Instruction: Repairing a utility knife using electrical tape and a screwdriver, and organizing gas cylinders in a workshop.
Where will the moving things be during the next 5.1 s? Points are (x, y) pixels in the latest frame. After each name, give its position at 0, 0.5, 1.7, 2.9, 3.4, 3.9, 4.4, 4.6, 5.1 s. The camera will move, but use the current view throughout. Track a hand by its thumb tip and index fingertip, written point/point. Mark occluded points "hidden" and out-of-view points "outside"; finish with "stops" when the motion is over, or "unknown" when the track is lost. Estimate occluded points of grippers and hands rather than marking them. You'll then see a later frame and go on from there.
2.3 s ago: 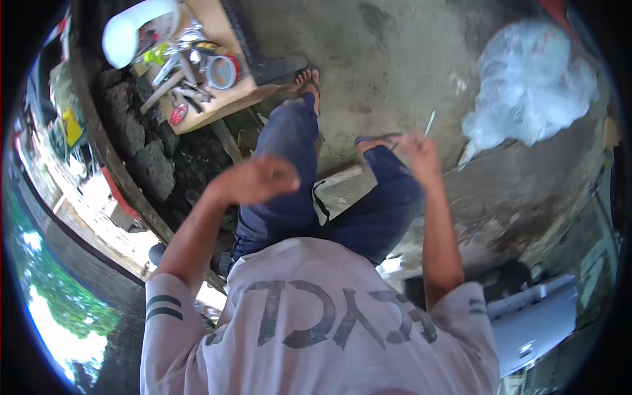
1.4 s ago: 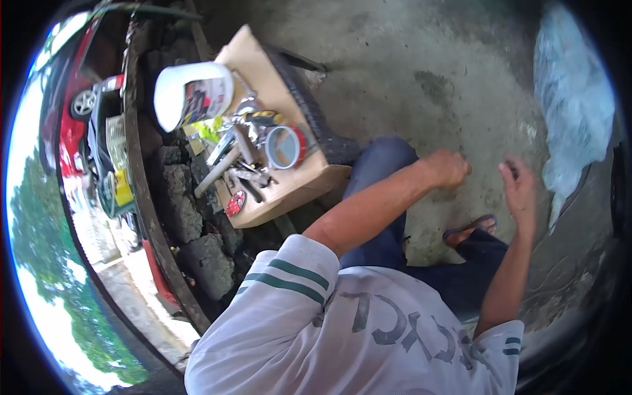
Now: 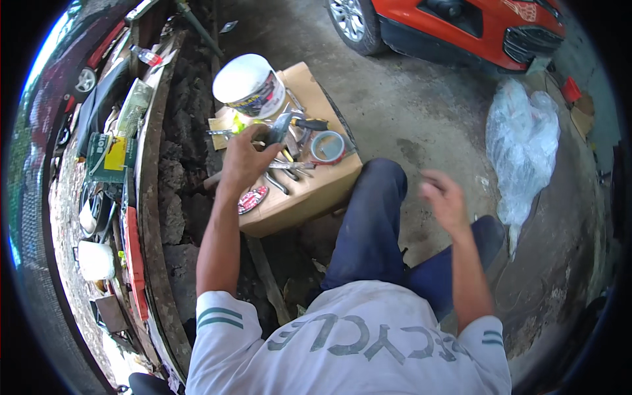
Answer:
gray metal utility knife: (278, 129) (400, 201) (428, 193) (424, 192) (425, 194) (431, 184) (434, 181) (433, 175) (434, 187)
left hand: (275, 147)/(268, 131) (396, 194)/(410, 198) (423, 181)/(433, 189) (420, 183)/(427, 185) (422, 185)/(430, 190) (428, 184)/(428, 181) (427, 182)/(431, 180) (426, 180)/(434, 180) (444, 196)/(447, 188)
right hand: (423, 186)/(422, 172) (409, 169)/(406, 174) (435, 196)/(437, 198) (429, 200)/(431, 198) (429, 200)/(429, 201) (435, 191)/(434, 195) (434, 194)/(435, 192) (431, 189)/(432, 185) (328, 123)/(330, 111)

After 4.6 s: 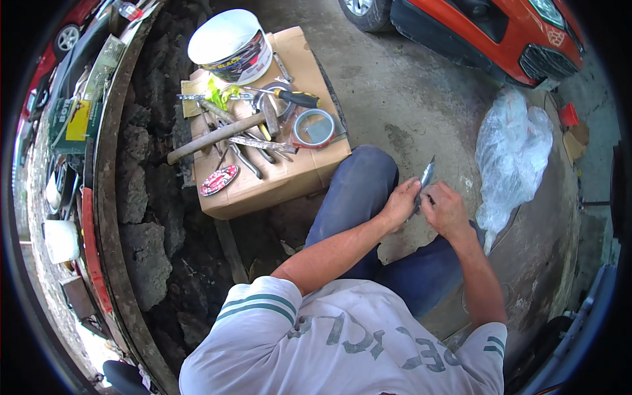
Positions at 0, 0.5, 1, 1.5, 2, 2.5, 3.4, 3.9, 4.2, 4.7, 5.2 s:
gray metal utility knife: (426, 178) (424, 190) (422, 201) (449, 153) (462, 130) (461, 129) (449, 127) (450, 127) (450, 128) (451, 128) (452, 136)
black and yellow screwdriver: (293, 97) (293, 97) (339, 77) (550, 172) (534, 161) (530, 157) (515, 154) (514, 157) (513, 158) (516, 155) (523, 163)
left hand: (417, 182)/(425, 182) (434, 203)/(438, 194) (428, 206)/(433, 194) (449, 146)/(457, 143) (461, 119)/(467, 120) (460, 120)/(465, 120) (450, 119)/(452, 117) (451, 120)/(453, 118) unknown
right hand: (424, 195)/(426, 191) (320, 102)/(325, 88) (361, 79)/(361, 64) (561, 176)/(557, 160) (534, 173)/(544, 165) (530, 169)/(542, 161) (518, 165)/(527, 153) (517, 164)/(524, 154) (519, 161)/(524, 154) (525, 163)/(529, 152) (527, 177)/(540, 160)

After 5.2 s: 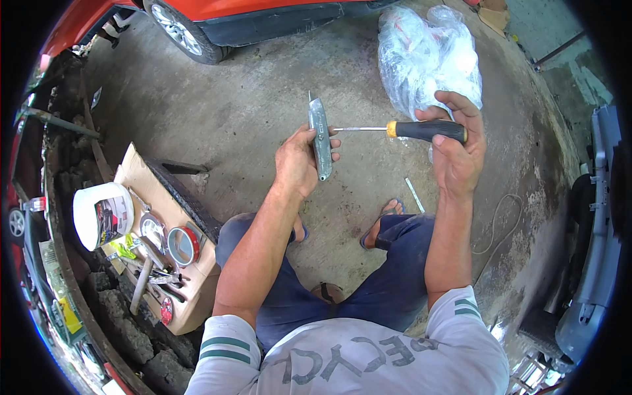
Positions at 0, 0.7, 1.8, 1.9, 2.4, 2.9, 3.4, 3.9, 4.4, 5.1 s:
gray metal utility knife: (320, 138) (348, 133) (327, 138) (326, 138) (331, 139) (337, 120) (343, 103) (330, 105) (315, 108) (311, 120)
black and yellow screwdriver: (415, 129) (380, 173) (358, 169) (358, 168) (362, 148) (206, 196) (167, 172) (148, 159) (140, 194) (140, 194)
left hand: (311, 130)/(325, 122) (345, 136)/(344, 122) (321, 135)/(328, 122) (320, 134)/(327, 122) (321, 133)/(331, 123) (339, 128)/(342, 118) (346, 115)/(353, 109) (327, 112)/(334, 104) (309, 120)/(319, 116) (303, 129)/(312, 113)
right hand: (439, 135)/(448, 95) (353, 142)/(354, 141) (335, 146)/(335, 138) (334, 144)/(333, 135) (340, 143)/(339, 134) (203, 204)/(205, 197) (171, 213)/(175, 207) (136, 129)/(138, 127) (137, 154)/(144, 134) (317, 151)/(331, 142)

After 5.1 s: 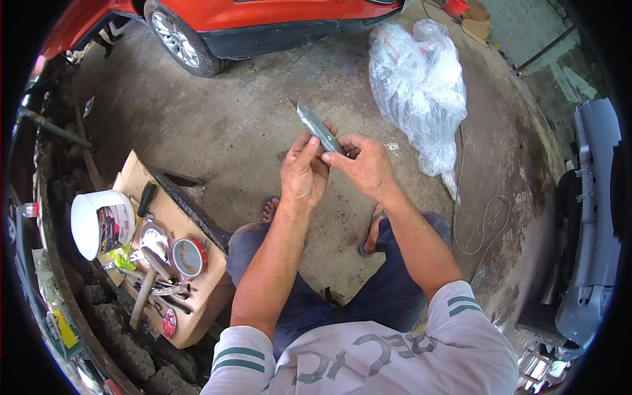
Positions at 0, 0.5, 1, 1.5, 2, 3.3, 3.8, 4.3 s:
gray metal utility knife: (319, 129) (317, 130) (317, 128) (320, 133) (328, 137) (337, 152) (325, 159) (326, 149)
left hand: (313, 138)/(319, 123) (315, 139)/(320, 124) (317, 139)/(319, 126) (319, 141)/(320, 125) (323, 144)/(322, 128) (327, 147)/(327, 141) (326, 150)/(328, 144) (320, 145)/(329, 132)
right hand: (325, 158)/(336, 150) (328, 152)/(335, 149) (331, 148)/(337, 146) (332, 151)/(339, 144) (338, 148)/(341, 147) (340, 153)/(342, 149) (337, 154)/(332, 149) (324, 163)/(331, 156)

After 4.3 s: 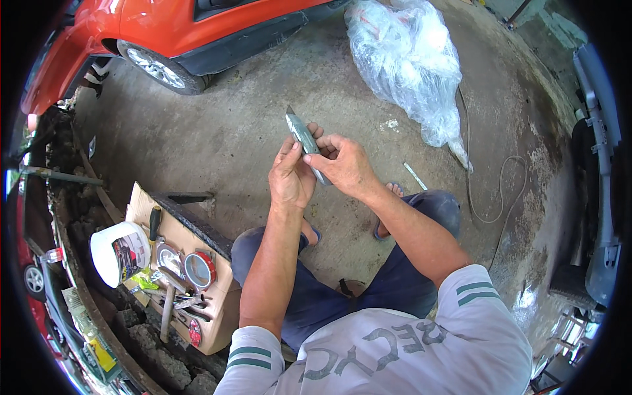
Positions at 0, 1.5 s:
gray metal utility knife: (306, 144) (320, 148)
left hand: (297, 141)/(306, 126) (311, 144)/(316, 131)
right hand: (306, 158)/(315, 149) (323, 154)/(330, 147)

